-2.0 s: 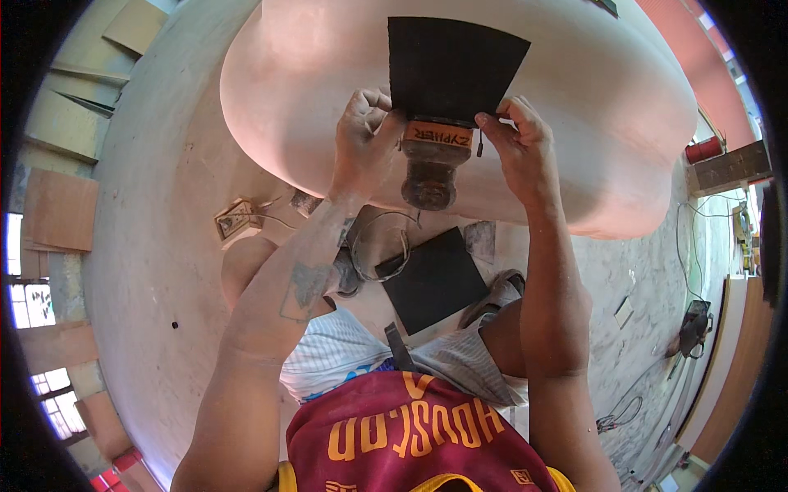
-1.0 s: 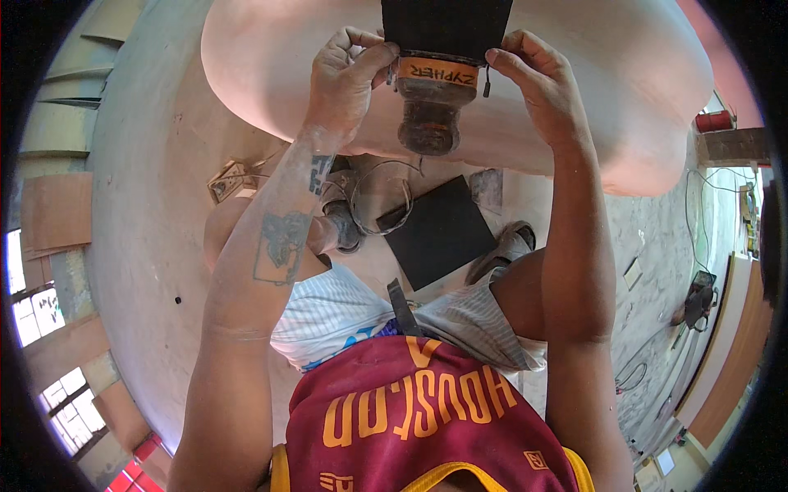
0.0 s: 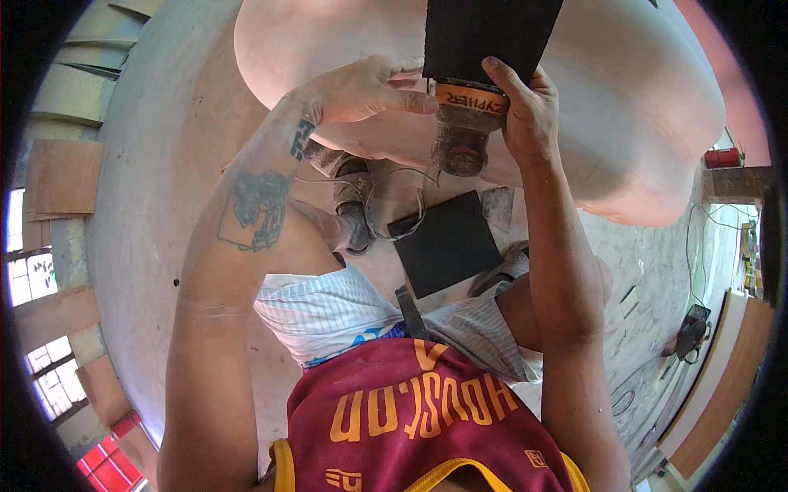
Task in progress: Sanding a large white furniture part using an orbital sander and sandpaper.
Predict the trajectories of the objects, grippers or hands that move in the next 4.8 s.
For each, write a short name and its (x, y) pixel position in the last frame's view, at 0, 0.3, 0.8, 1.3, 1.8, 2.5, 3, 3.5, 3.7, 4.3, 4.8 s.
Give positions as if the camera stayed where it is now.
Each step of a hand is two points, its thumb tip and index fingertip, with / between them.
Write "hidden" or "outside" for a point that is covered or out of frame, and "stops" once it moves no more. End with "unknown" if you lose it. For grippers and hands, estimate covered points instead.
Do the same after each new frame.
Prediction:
orange and grey orbital sander: (468, 121) (467, 121) (459, 118) (451, 122) (435, 115) (438, 123) (448, 119) (456, 117) (466, 87) (490, 61) (481, 78)
black sandpaper sheet: (486, 37) (490, 41) (469, 58) hidden hidden hidden (454, 44) (472, 74) (462, 23) (486, 12) (483, 37)
left hand: (433, 110)/(432, 77) (431, 107)/(435, 77) (414, 101)/(428, 75) (370, 93)/(371, 77) (379, 95)/(394, 77) (386, 90)/(391, 72) (444, 121)/(448, 51) (467, 124)/(447, 71) (469, 83)/(447, 55) (479, 71)/(480, 30) (482, 77)/(475, 39)
right hand: (490, 63)/(487, 55) (489, 62)/(485, 57) (486, 57)/(479, 53) (474, 59)/(473, 50) (452, 59)/(459, 32) (464, 61)/(471, 38) (464, 60)/(461, 47) (479, 143)/(411, 175) (520, 120)/(455, 109) (457, 118)/(505, 86) (487, 217)/(509, 161)

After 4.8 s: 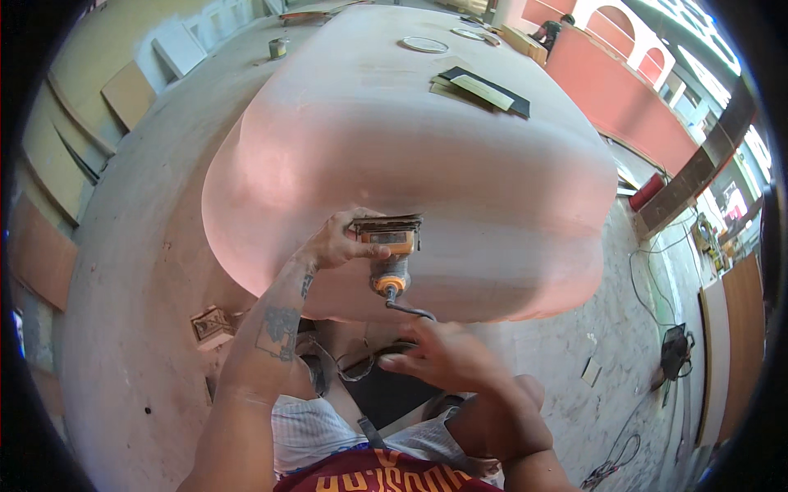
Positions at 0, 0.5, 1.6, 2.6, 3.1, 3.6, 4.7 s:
orange and grey orbital sander: (389, 252) (389, 253) (392, 268) stops
black sandpaper sheet: (387, 219) (394, 222) (394, 233) (394, 234) (391, 223) (387, 220) (383, 237)
left hand: (387, 254)/(383, 220) (387, 256)/(388, 221) (386, 242)/(388, 222) (381, 240)/(384, 225) (388, 228)/(388, 215) (381, 221)/(386, 216) (386, 256)/(378, 232)
right hand: (399, 353)/(411, 312) (414, 234)/(412, 204) (412, 238)/(406, 225) (412, 238)/(407, 227) (408, 230)/(411, 217) (398, 220)/(407, 215) (414, 227)/(423, 209)

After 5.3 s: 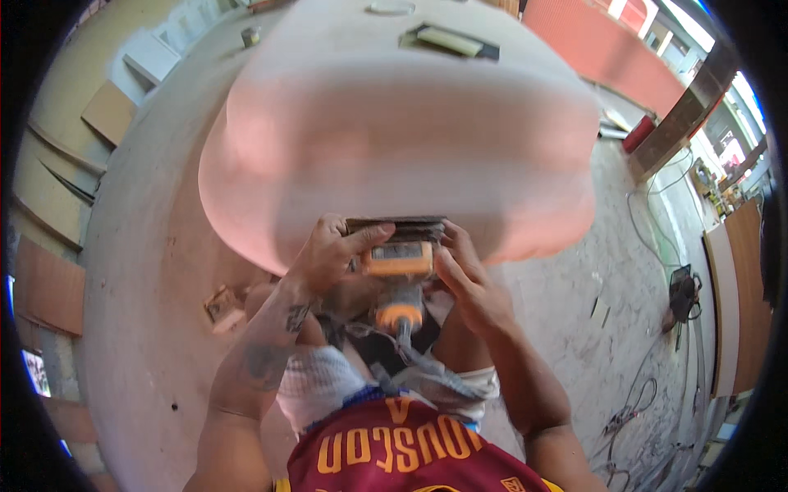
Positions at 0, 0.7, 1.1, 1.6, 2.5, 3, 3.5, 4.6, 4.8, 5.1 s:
orange and grey orbital sander: (399, 271) (389, 418) (390, 418) (392, 422) (400, 423) (400, 422) (395, 424) (390, 433) stops
black sandpaper sheet: (396, 223) (382, 383) (392, 385) (395, 388) (414, 387) (411, 391) (395, 392) (403, 399) (402, 398) (395, 397)
left hand: (384, 234)/(392, 238) (386, 394)/(391, 371) (378, 396)/(387, 374) (380, 393)/(394, 379) (396, 395)/(410, 379) (381, 398)/(406, 383) (380, 382)/(401, 384) (405, 407)/(403, 389) (401, 407)/(399, 390) (397, 408)/(396, 388)
right hand: (435, 254)/(436, 229) (411, 388)/(399, 375) (415, 389)/(405, 376) (421, 390)/(410, 379) (422, 393)/(426, 381) (432, 396)/(424, 388) (435, 408)/(414, 394) (404, 440)/(400, 384) (399, 440)/(401, 384) (398, 438)/(396, 386)

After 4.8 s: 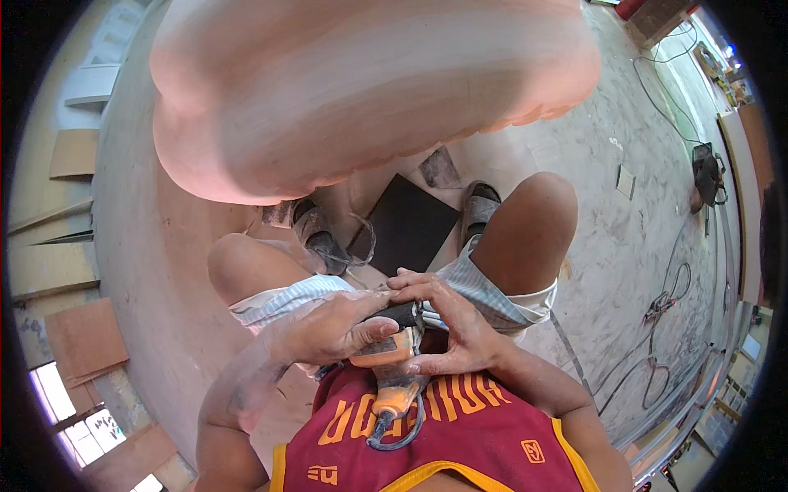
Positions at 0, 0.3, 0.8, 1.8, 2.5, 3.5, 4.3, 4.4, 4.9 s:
orange and grey orbital sander: (392, 363) (392, 360) (388, 355) (342, 281) (435, 315) (484, 326) (467, 157) (455, 150) (554, 116)
black sandpaper sheet: (400, 314) (391, 314) (385, 309) hidden (465, 262) (511, 299) (479, 124) hidden hidden
left hand: (396, 329)/(400, 302) (389, 332)/(395, 301) (381, 324)/(386, 301) (323, 270)/(334, 248) (451, 341)/(513, 293) (489, 370)/(489, 258) (426, 161)/(452, 157) (423, 165)/(443, 156) (359, 94)/(347, 47)
right hand: (407, 369)/(395, 296) (403, 366)/(390, 299) (405, 340)/(381, 297) (376, 285)/(385, 260) (463, 242)/(423, 241) (455, 305)/(439, 277) (453, 218)/(412, 176) (457, 211)/(437, 157) (569, 123)/(588, 104)

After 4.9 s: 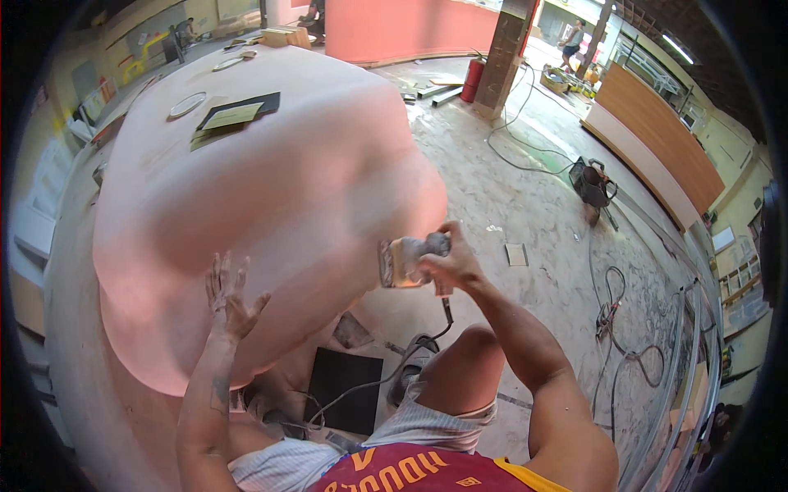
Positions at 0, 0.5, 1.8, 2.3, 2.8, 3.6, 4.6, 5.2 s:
orange and grey orbital sander: (411, 261) (446, 206) (424, 191) (433, 178) (394, 221) (400, 220) (442, 181) (419, 210)
right hand: (424, 261)/(436, 234) (453, 211)/(471, 196) (426, 201)/(440, 176) (435, 181)/(449, 159) (388, 238)/(402, 211) (397, 238)/(408, 207) (445, 183)/(462, 167) (420, 221)/(435, 197)

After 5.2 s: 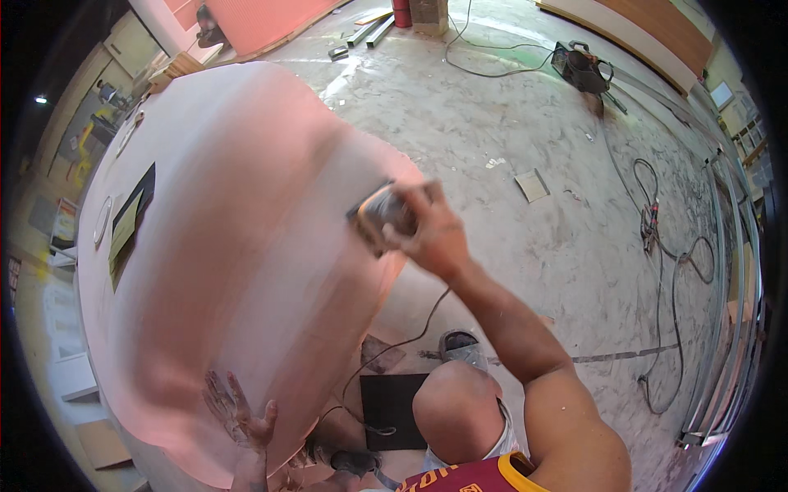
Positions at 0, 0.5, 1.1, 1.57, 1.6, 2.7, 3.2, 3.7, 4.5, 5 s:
orange and grey orbital sander: (384, 216) (368, 231) (368, 165) (361, 194) (370, 181) (365, 173) (373, 177) (373, 259) (352, 255) (385, 148)
right hand: (392, 229)/(398, 189) (377, 244)/(376, 199) (366, 169)/(374, 131) (365, 201)/(367, 161) (375, 185)/(379, 145) (365, 175)/(376, 137) (375, 179)/(385, 141) (384, 278)/(393, 240) (362, 273)/(359, 234) (383, 142)/(391, 105)

